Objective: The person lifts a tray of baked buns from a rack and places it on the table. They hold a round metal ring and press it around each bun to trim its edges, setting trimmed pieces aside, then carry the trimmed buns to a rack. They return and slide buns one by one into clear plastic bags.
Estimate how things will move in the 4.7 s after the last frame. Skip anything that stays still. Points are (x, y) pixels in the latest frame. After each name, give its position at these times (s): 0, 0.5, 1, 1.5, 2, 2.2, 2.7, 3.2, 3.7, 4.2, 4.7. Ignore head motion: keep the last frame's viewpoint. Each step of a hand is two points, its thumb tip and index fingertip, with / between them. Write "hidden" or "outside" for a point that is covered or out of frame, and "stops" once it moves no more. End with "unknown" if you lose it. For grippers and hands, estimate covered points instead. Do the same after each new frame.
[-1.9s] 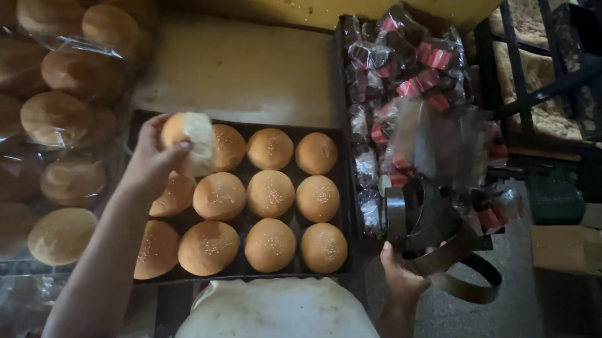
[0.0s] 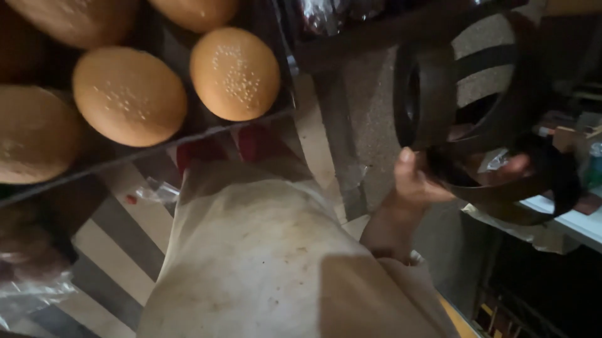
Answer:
bunch of metal rings: (484, 117) (458, 81) (346, 99) outside outside outside outside outside outside outside outside
single metal ring: hidden (45, 314) outside outside outside outside outside outside outside outside outside
right hand: (404, 159)/(475, 153) (390, 150)/(484, 141) (301, 172)/(420, 135) outside outside outside outside outside outside outside outside

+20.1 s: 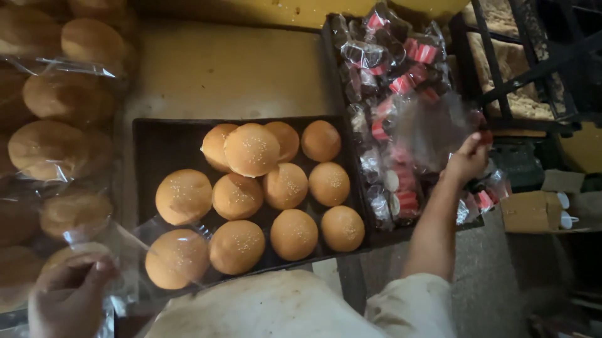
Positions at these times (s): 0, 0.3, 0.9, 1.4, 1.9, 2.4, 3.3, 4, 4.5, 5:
sesame bun: (251, 149) (251, 149) (251, 149) (241, 152) (244, 175) stops
clear plastic bag: (150, 253) (121, 265) (111, 273) (129, 267) (124, 242) (189, 225) (191, 196) (188, 220) (217, 211) (200, 189)
clear plastic bag: (431, 127) (419, 131) (363, 165) stops
left hand: (100, 261)/(105, 263) (64, 271)/(73, 283) (95, 260)/(88, 288) (119, 274)/(118, 265) (166, 222)/(144, 237) (211, 234)/(193, 233) (195, 207)/(180, 211) (217, 254)/(205, 259) unknown
right hand: (481, 133)/(473, 134) (460, 121)/(468, 125) (304, 160)/(301, 150) (257, 161)/(271, 139) (263, 158)/(260, 145) (221, 223)/(234, 218) (212, 234)/(206, 227) (213, 226)/(208, 190) (239, 208)/(220, 186) (219, 225)/(220, 188)

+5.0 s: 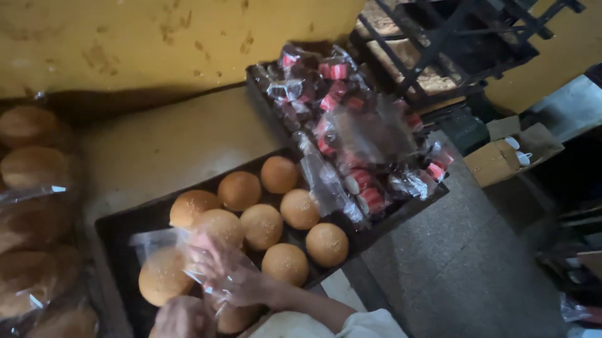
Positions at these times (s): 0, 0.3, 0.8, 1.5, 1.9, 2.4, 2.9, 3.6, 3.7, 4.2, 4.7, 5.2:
sesame bun: (217, 232) (217, 232) (213, 237) (222, 241) (227, 287) (223, 275) (231, 256) (235, 243) (233, 239) (228, 240) (222, 232) (206, 246)
clear plastic bag: (179, 263) (160, 281) (154, 278) (154, 273) (156, 251) (140, 249) (178, 216) (178, 232) (180, 237) (190, 225) (189, 232) (189, 237)
left hand: (207, 298)/(199, 311) (174, 319)/(163, 323) (178, 310)/(158, 315) (163, 290)/(147, 282) (192, 259)/(183, 259) (205, 280)/(198, 277) (197, 276)/(187, 266) (216, 281)/(214, 272) (226, 288)/(224, 274) (220, 290)/(221, 273) (231, 292)/(232, 270) (214, 263)/(204, 249)
right hand: (207, 289)/(197, 254) (262, 299)/(238, 287) (231, 233)/(235, 209) (235, 249)/(241, 207) (251, 296)/(251, 227) (231, 283)/(229, 244) (244, 262)/(251, 225) (251, 249)/(259, 221) (253, 246)/(262, 220) (268, 237)/(238, 235) (254, 236)/(229, 234) (213, 273)/(228, 243)

